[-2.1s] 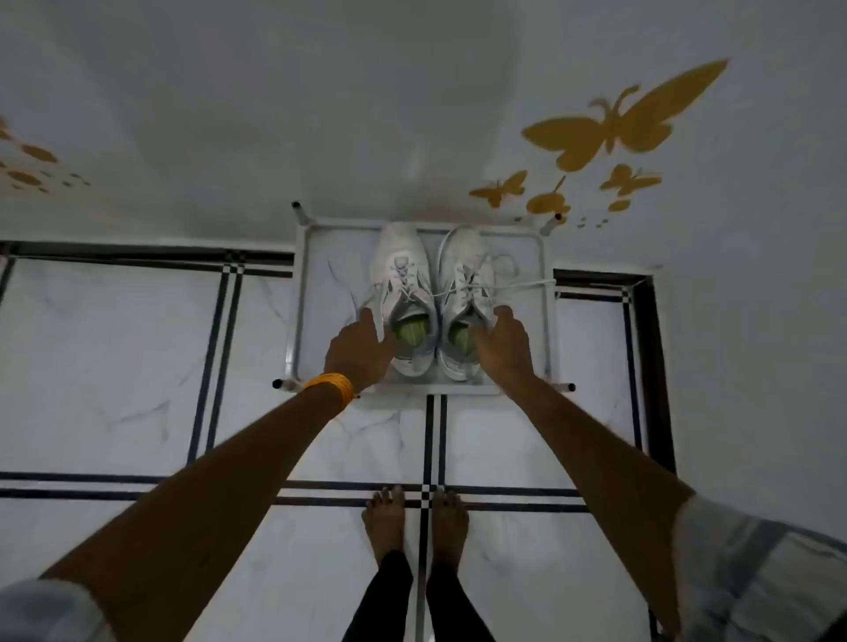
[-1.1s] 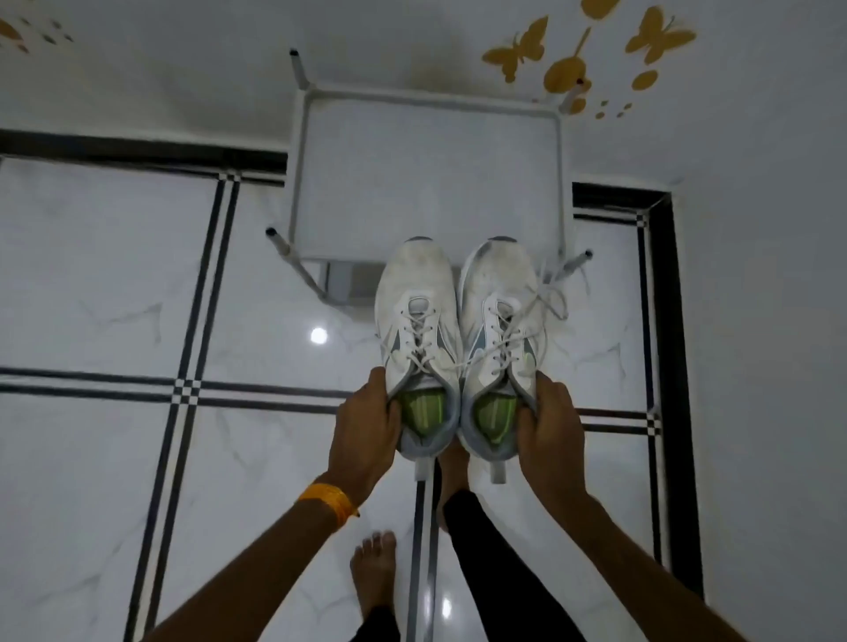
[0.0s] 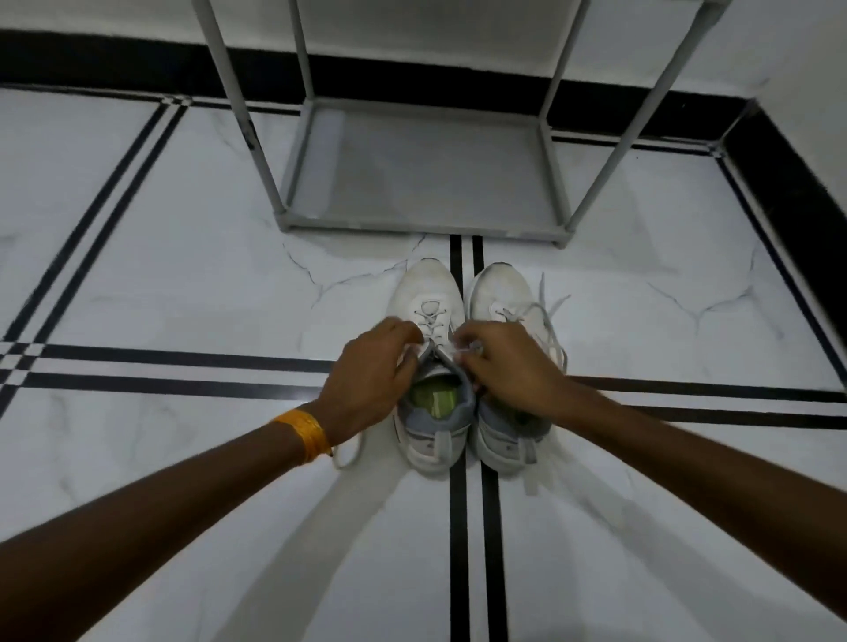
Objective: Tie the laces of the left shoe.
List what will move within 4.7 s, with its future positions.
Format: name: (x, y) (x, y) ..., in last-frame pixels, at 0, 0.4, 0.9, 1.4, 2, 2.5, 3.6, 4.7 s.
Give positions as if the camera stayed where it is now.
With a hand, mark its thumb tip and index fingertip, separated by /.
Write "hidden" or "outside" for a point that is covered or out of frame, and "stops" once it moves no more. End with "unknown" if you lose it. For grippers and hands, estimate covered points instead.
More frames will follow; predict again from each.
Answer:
white sneaker with green insole: (431, 363) (431, 371) (431, 370) (443, 395) (439, 389) (438, 399) (439, 387) (430, 372)
left hand: (417, 346)/(419, 337) (412, 350)/(407, 366) (428, 357)/(404, 367) (485, 292)/(432, 304) (496, 208)/(455, 241) (450, 266)/(446, 229) (452, 201)/(448, 237) (401, 360)/(404, 349)
right hand: (462, 353)/(453, 346) (459, 354)/(476, 360) (447, 368)/(481, 372) (469, 225)/(513, 230) (479, 259)/(470, 245) (537, 64)/(546, 94) (461, 240)/(458, 253) (476, 354)/(471, 360)

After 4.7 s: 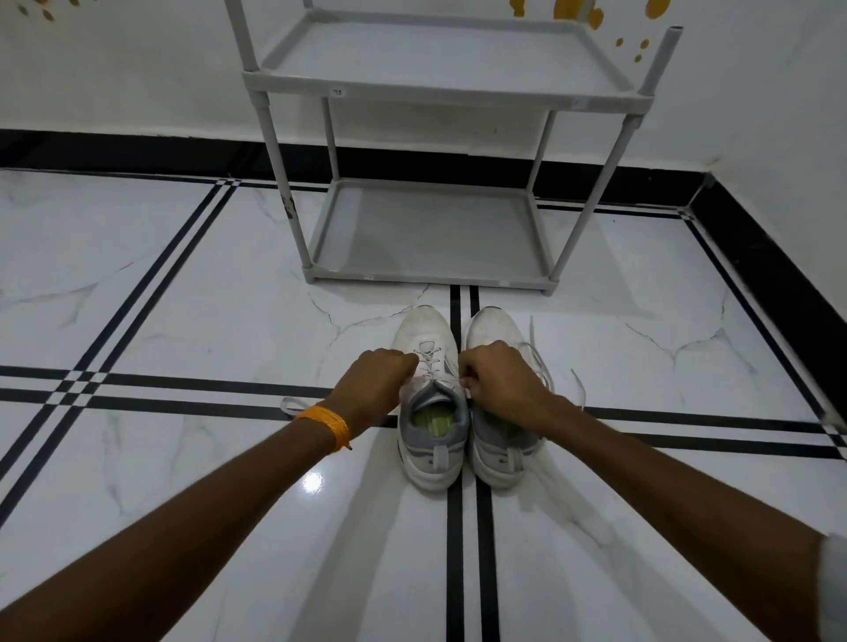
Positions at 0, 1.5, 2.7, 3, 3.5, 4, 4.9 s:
left hand: (406, 384)/(408, 375) (435, 364)/(420, 354) (432, 364)/(433, 358) (428, 372)/(434, 361) (424, 360)/(424, 366) (384, 370)/(379, 389) (378, 382)/(379, 384)
right hand: (470, 380)/(465, 385) (432, 384)/(429, 361) (432, 370)/(440, 363) (440, 371)/(441, 365) (430, 368)/(428, 354) (488, 381)/(496, 389) (488, 389)/(490, 390)

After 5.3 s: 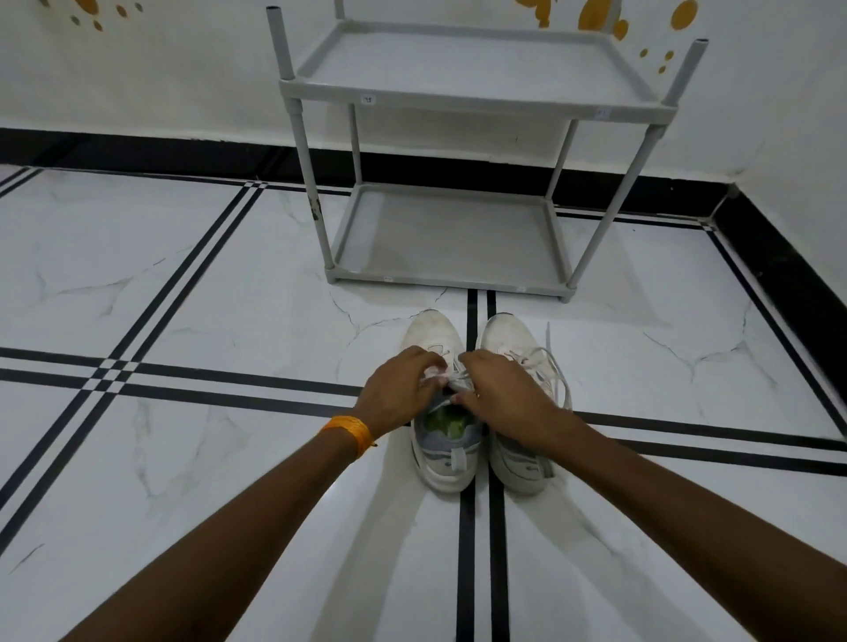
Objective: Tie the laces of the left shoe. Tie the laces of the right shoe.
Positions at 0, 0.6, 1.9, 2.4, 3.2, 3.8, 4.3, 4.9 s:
white sneaker with green insole: (442, 398) (439, 395) (399, 397) (439, 392) stops
white sneaker with green insole: (520, 368) (520, 368) (520, 368) (531, 395) (540, 398) (528, 399) (574, 398) (545, 404)
left hand: (446, 373)/(443, 360) (433, 364)/(433, 346) (371, 395)/(365, 381) (515, 386)/(534, 366) (516, 382)/(504, 382) (501, 405)/(477, 401) (556, 314)/(526, 330) (525, 273)/(516, 298)
right hand: (452, 393)/(462, 376) (470, 378)/(472, 393) (429, 385)/(429, 400) (537, 384)/(539, 386) (532, 388)/(544, 395) (513, 407)/(533, 406) (536, 285)/(553, 300) (551, 292)/(549, 271)

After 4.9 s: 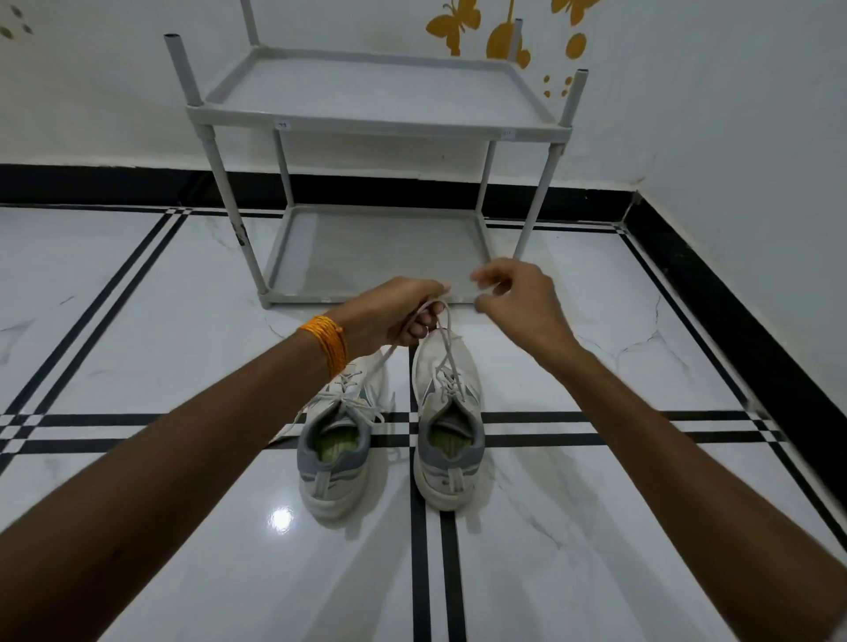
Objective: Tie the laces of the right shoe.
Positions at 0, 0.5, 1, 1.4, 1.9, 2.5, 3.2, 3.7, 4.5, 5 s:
left hand: (449, 287)/(441, 311) (449, 341)/(444, 309) (456, 326)/(449, 334) (450, 309)/(454, 327) (347, 378)/(343, 379) (429, 398)/(429, 393) (395, 409)/(404, 400) (425, 387)/(412, 403) (432, 373)/(437, 369) (444, 376)/(434, 372)
right hand: (474, 303)/(472, 283) (450, 222)/(446, 238) (467, 300)/(464, 306) (452, 302)/(455, 310) (543, 397)/(549, 399) (454, 404)/(456, 407) (469, 412)/(471, 406) (450, 367)/(445, 382) (442, 375)/(430, 368) (438, 384)/(437, 380)

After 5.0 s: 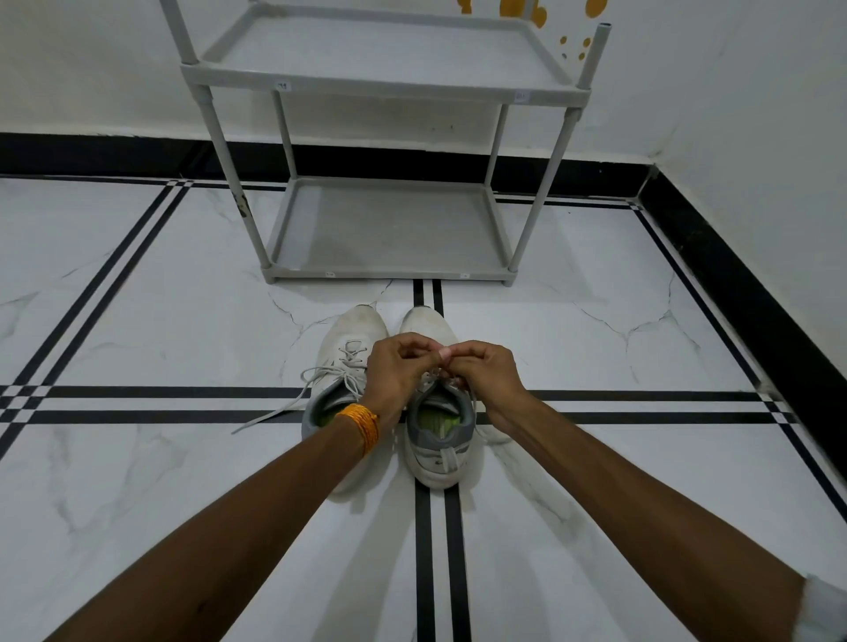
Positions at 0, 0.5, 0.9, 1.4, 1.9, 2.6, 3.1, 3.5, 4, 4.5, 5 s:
left hand: (450, 353)/(440, 349) (447, 349)/(436, 358) (445, 352)/(434, 351) (428, 357)/(430, 361) (439, 353)/(440, 366) (394, 368)/(396, 367) (381, 372)/(379, 361) (373, 375)/(373, 362) (422, 378)/(427, 376) (395, 376)/(400, 371) (398, 382)/(402, 380)
right hand: (444, 361)/(442, 357) (444, 364)/(444, 347) (449, 352)/(441, 350) (447, 356)/(449, 381) (439, 359)/(446, 354) (494, 384)/(506, 397) (507, 417)/(514, 415) (506, 400)/(510, 405) (449, 395)/(447, 370) (477, 398)/(473, 396) (478, 394)/(480, 399)

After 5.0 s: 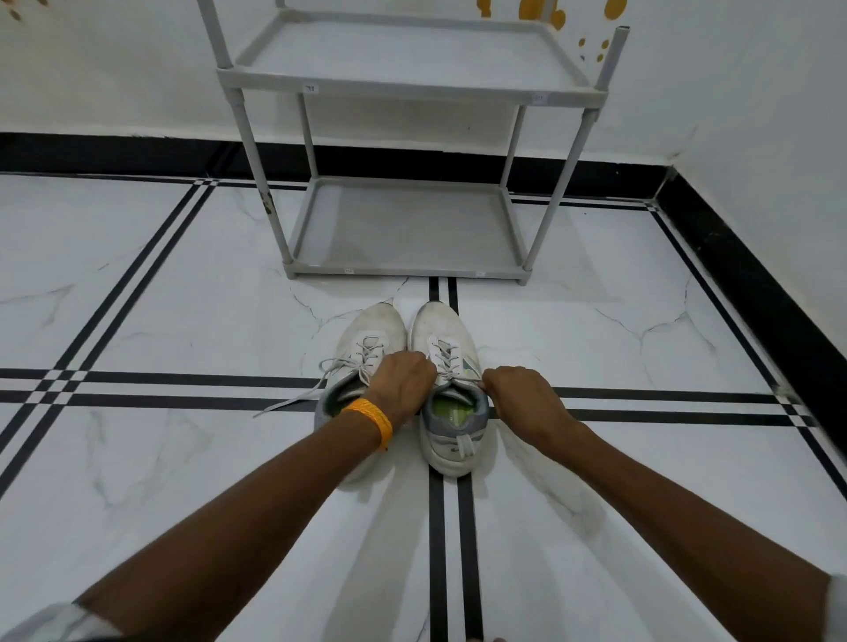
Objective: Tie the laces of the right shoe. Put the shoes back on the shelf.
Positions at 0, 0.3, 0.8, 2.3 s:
white sneaker with green insole: (353, 379) (353, 379) (381, 374) outside
white sneaker with green insole: (450, 387) (450, 386) (446, 373) outside
left hand: (413, 374)/(417, 372) (355, 347)/(345, 311) (360, 383)/(351, 368) outside
right hand: (491, 387)/(493, 393) (466, 380)/(488, 359) (463, 378)/(476, 378) outside

